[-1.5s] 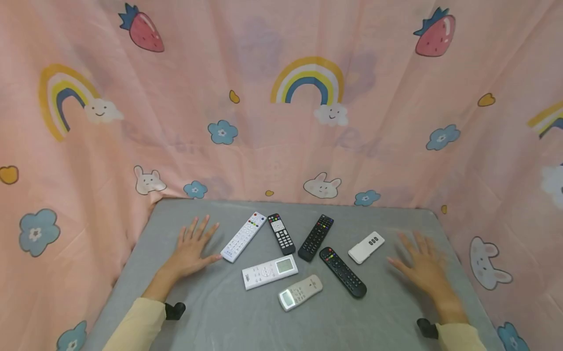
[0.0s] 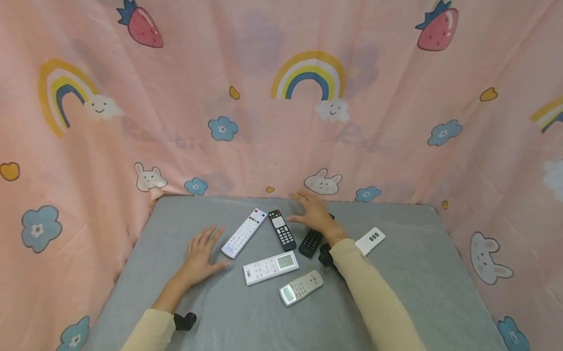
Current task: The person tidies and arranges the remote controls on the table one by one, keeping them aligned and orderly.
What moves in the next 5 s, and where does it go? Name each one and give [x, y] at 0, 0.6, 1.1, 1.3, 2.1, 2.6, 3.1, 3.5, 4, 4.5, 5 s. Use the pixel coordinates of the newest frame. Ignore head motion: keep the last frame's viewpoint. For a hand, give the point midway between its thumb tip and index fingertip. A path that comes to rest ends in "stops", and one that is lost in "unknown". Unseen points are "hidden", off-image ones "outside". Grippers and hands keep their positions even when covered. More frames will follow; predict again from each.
long white TV remote: [245, 233] [245, 233] [245, 233] [244, 233] [244, 232] [240, 232] [228, 232] [220, 233] stops
left hand: [235, 245] [233, 246] [234, 246] [235, 245] [237, 248] [234, 250] [226, 253] [219, 255] stops
right hand: [296, 206] [278, 211] [270, 212] [270, 213] [270, 216] [264, 214] [250, 212] [240, 213] [235, 213] stops

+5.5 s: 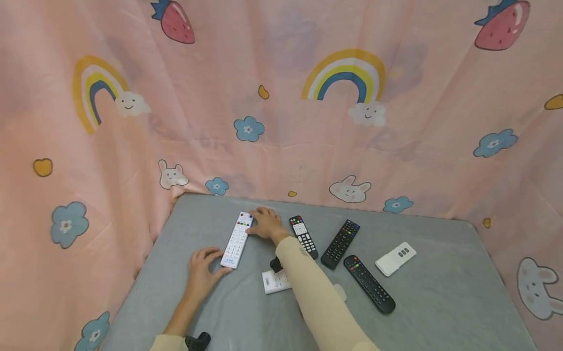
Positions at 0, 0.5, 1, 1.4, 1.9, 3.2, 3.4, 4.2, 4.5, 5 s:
left hand: [237, 260] [235, 250] [260, 234] [280, 229] [294, 222] [302, 224] [301, 224] [301, 225] [300, 227] [298, 222]
right hand: [257, 219] [264, 211] [295, 221] [315, 232] [321, 240] [322, 246] [323, 247] [322, 249] [321, 249] [317, 248]

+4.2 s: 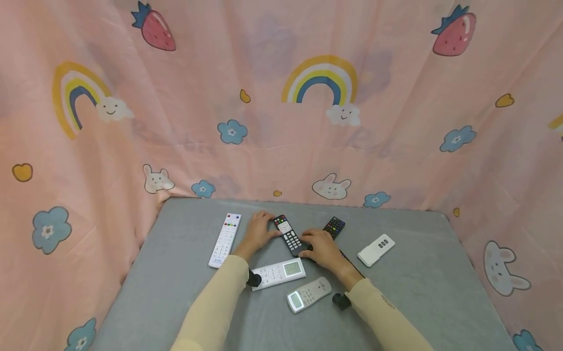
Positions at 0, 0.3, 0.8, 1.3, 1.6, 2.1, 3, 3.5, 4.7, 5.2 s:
black remote with white buttons: [289, 236] [289, 236] [286, 234] [273, 240] [265, 243] [252, 246] [245, 248] stops
left hand: [286, 224] [286, 225] [284, 221] [274, 223] [268, 224] [261, 227] [258, 228] [257, 229] [258, 250] [258, 273]
right hand: [307, 245] [306, 245] [302, 244] [289, 250] [278, 254] [264, 258] [254, 262] [252, 261] [287, 251] [305, 264]

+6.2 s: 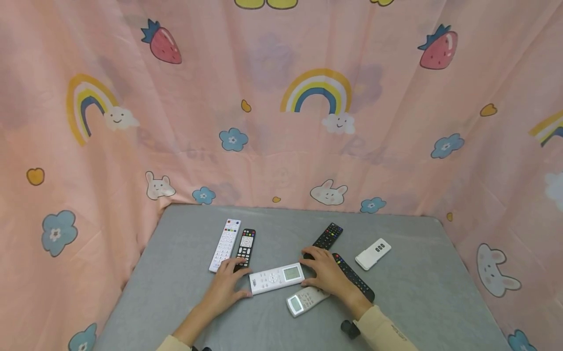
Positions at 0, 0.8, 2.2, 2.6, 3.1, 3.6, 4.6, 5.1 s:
white rectangular remote with LCD screen: [277, 278] [277, 278] [274, 272] [274, 269] [273, 266] [271, 260] [271, 257] [270, 253]
right hand: [307, 270] [307, 271] [301, 254] [299, 247] [294, 242] [293, 238] [290, 231] [287, 228]

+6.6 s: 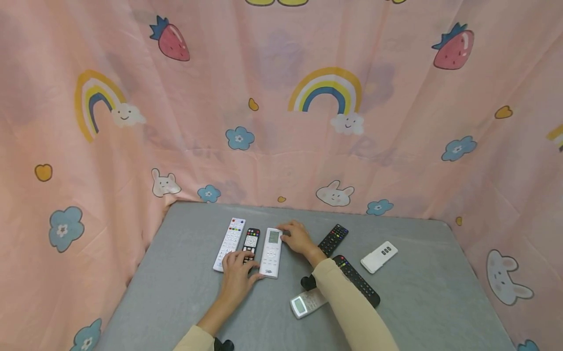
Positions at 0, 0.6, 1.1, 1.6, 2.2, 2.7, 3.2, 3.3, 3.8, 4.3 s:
left hand: [270, 270] [270, 270] [283, 269] [310, 261] [324, 253] [322, 255] stops
right hand: [287, 230] [287, 231] [311, 232] [347, 225] [354, 227] stops

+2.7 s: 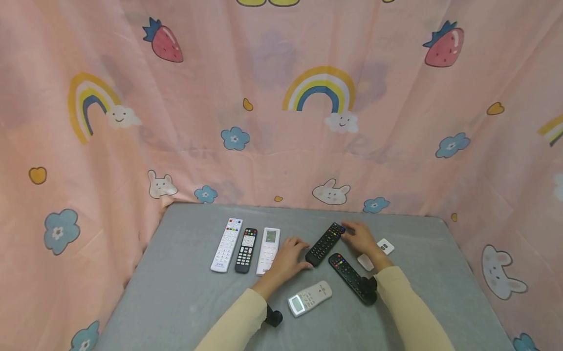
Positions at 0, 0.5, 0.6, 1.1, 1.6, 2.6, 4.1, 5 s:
black rectangular remote with dark buttons: [325, 245] [325, 244] [325, 244] [325, 244] [325, 244] [301, 252] [290, 254] [290, 255]
left hand: [319, 254] [318, 256] [318, 256] [318, 256] [319, 257] [301, 269] [294, 273] [289, 273]
right hand: [350, 227] [350, 230] [349, 230] [349, 230] [348, 227] [320, 227] [303, 229] [306, 228]

